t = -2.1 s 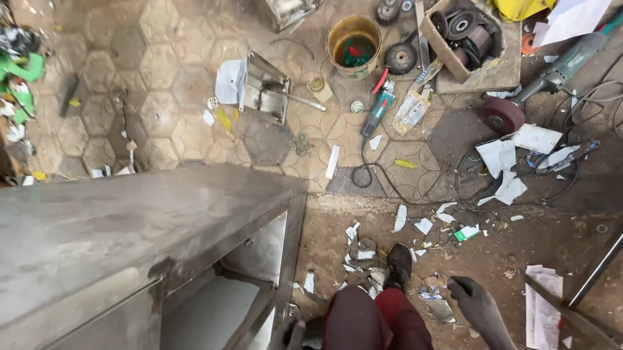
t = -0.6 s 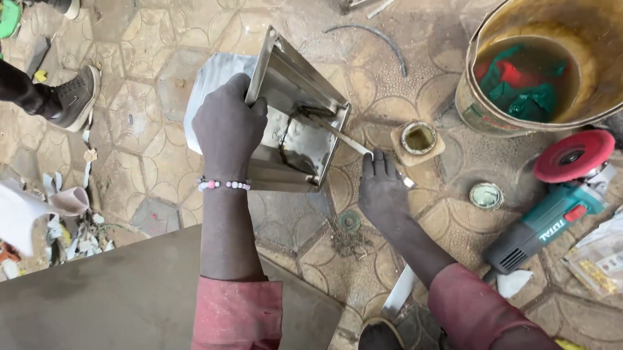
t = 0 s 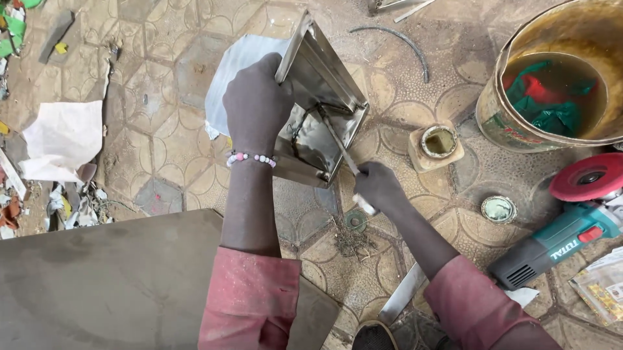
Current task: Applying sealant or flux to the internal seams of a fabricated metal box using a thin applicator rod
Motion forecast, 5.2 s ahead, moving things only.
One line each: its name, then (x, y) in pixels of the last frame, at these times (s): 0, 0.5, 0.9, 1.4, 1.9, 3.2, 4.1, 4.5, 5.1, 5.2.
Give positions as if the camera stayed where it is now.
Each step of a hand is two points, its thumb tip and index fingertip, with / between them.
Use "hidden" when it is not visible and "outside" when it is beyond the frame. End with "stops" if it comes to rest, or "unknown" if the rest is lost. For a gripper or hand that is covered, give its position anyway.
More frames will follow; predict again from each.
thin metal applicator rod: (347, 157) (361, 168) (363, 179) (365, 178) (363, 186) (365, 190) (360, 192) (376, 188) (362, 195) (364, 208)
left hand: (276, 90)/(275, 90) (272, 91)/(274, 90) (270, 93)/(271, 91) (268, 98)/(271, 91) stops
right hand: (364, 180)/(359, 176) (371, 176)/(361, 173) (375, 190)/(366, 187) (377, 190)/(368, 186) (374, 199)/(366, 194) (371, 202)/(363, 196) (370, 202)/(361, 197) (385, 190)/(376, 185) (372, 199)/(362, 195) (375, 210)/(364, 206)

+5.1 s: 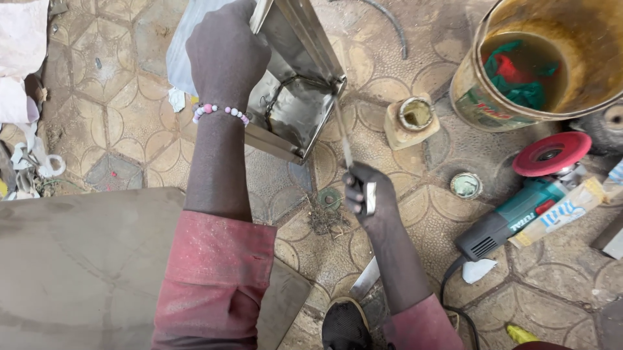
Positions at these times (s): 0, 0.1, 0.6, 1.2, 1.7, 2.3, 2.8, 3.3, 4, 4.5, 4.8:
stainless steel box: (268, 70) (268, 70) (266, 84) (286, 115) (278, 124) (278, 124) (278, 124) (278, 124) (287, 116) (289, 110) (288, 108)
thin metal applicator rod: (348, 154) (347, 162) (589, 242) (557, 173) (463, 119) (456, 145) (519, 170) (443, 169) (350, 168) (332, 171) (345, 163)
small square open jar: (411, 122) (411, 122) (411, 122) (411, 122) (411, 122) (428, 145) (432, 138) (431, 130) stops
left hand: (242, 52)/(253, 37) (241, 52)/(249, 40) (246, 54)/(253, 42) (287, 102)/(282, 101) (410, 167)/(383, 135) (431, 164)/(410, 120) (440, 160)/(406, 124) (389, 197)/(382, 180) (281, 115)/(271, 113) (293, 114)/(288, 125) (292, 114)/(287, 124)
right hand: (353, 169)/(342, 165) (355, 179)/(344, 176) (612, 312)/(581, 265) outside (524, 132)/(544, 156) (493, 167)/(496, 177) (585, 202)/(576, 197) unknown

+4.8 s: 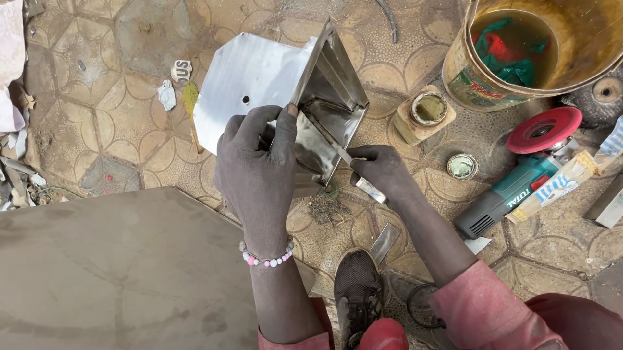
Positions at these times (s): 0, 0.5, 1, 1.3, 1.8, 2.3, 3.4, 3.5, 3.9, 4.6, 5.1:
thin metal applicator rod: (343, 154) (333, 160) (340, 161) (327, 169) (340, 171) (351, 165) (379, 172) (396, 178) (399, 203) (403, 199) (398, 205)
left hand: (290, 110)/(286, 121) (291, 111)/(288, 119) (293, 103)/(287, 116) (294, 101)/(286, 116) (296, 99)/(289, 116) (296, 100)/(289, 116) (295, 98)/(291, 115) (295, 100)/(291, 115) (296, 105)/(292, 119) stops
right hand: (354, 166)/(347, 154) (345, 180)/(341, 166) (345, 183)/(342, 168) (338, 192)/(330, 177) (355, 182)/(344, 176) (366, 180)/(369, 180) (408, 186)/(404, 188) (419, 187)/(416, 191) (425, 219)/(423, 215) (436, 223)/(426, 211) (431, 230)/(417, 215)

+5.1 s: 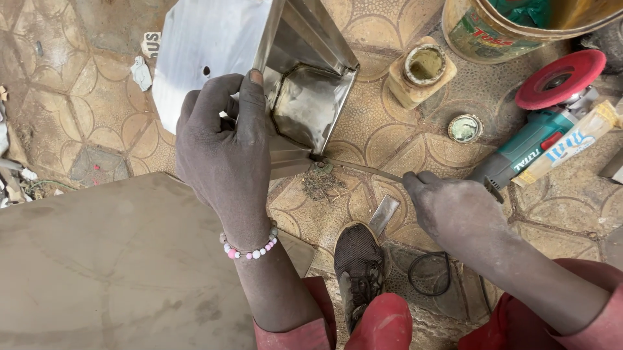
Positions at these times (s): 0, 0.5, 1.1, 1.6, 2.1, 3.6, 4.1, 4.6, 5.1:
stainless steel box: (257, 71) (257, 70) (259, 72) (252, 72) (244, 75) (235, 77) (245, 75) stops
thin metal applicator rod: (393, 177) (394, 179) (390, 179) (397, 180) (431, 174) (486, 134) (381, 182) (383, 184) (391, 179)
right hand: (430, 203)/(415, 187) (432, 202)/(417, 190) (429, 202)/(416, 192) (433, 203)/(426, 196) (485, 208)/(482, 179) (598, 160)/(585, 135) (409, 196)/(408, 193) (416, 204)/(407, 197) (428, 203)/(413, 190)

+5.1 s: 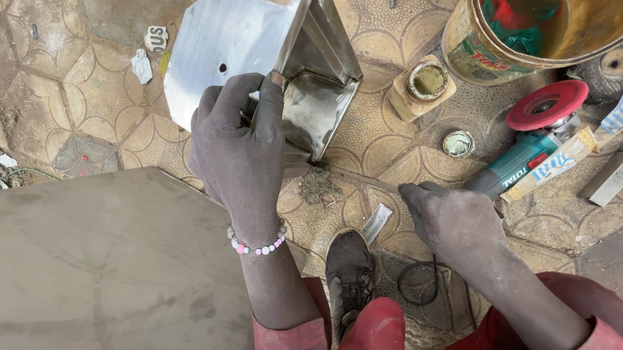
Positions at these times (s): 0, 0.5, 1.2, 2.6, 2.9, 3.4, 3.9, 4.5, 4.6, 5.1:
stainless steel box: (267, 73) (265, 75) (268, 76) (282, 89) (282, 87) (282, 88) (282, 90) (278, 93) stops
thin metal applicator rod: (389, 187) (391, 187) (390, 189) (340, 162) (334, 162) (369, 203) stops
left hand: (272, 79)/(269, 90) (274, 80)/(270, 90) (274, 79)/(270, 89) (251, 113)/(247, 104) (255, 108)/(249, 97) (252, 113)/(248, 98) (254, 115)/(250, 100) (254, 123)/(247, 104) stops
right hand: (425, 212)/(411, 198) (425, 215)/(411, 197) (418, 206)/(408, 195) (366, 178)/(358, 181) (366, 188)/(351, 180) (396, 228)/(390, 222) (385, 237)/(381, 221) (389, 233)/(380, 214) stops

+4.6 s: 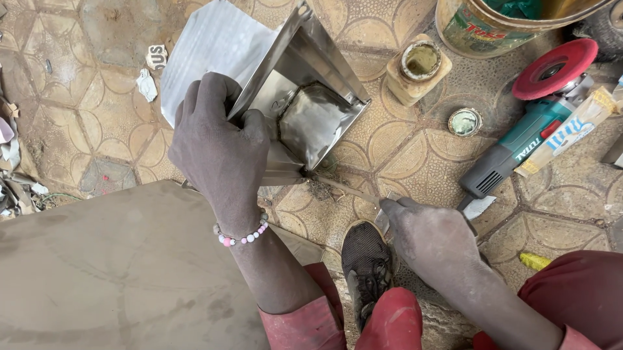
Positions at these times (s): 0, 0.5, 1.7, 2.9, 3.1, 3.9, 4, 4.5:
thin metal applicator rod: (372, 199) (372, 197) (423, 154) (375, 158) (355, 128) (326, 160) (335, 166) (344, 163)
left hand: (245, 125)/(235, 108) (244, 128)/(235, 109) (248, 125)/(237, 112) (250, 118)/(241, 111) (248, 123)/(241, 110) (248, 120)/(241, 110) (251, 119)/(243, 109) (257, 117)/(245, 110)
right hand: (398, 226)/(387, 207) (395, 223)/(384, 204) (454, 182)/(453, 170) (404, 185)/(396, 170) (371, 147)/(359, 132) (356, 182)/(346, 182) (367, 185)/(351, 181) (373, 182)/(351, 171)

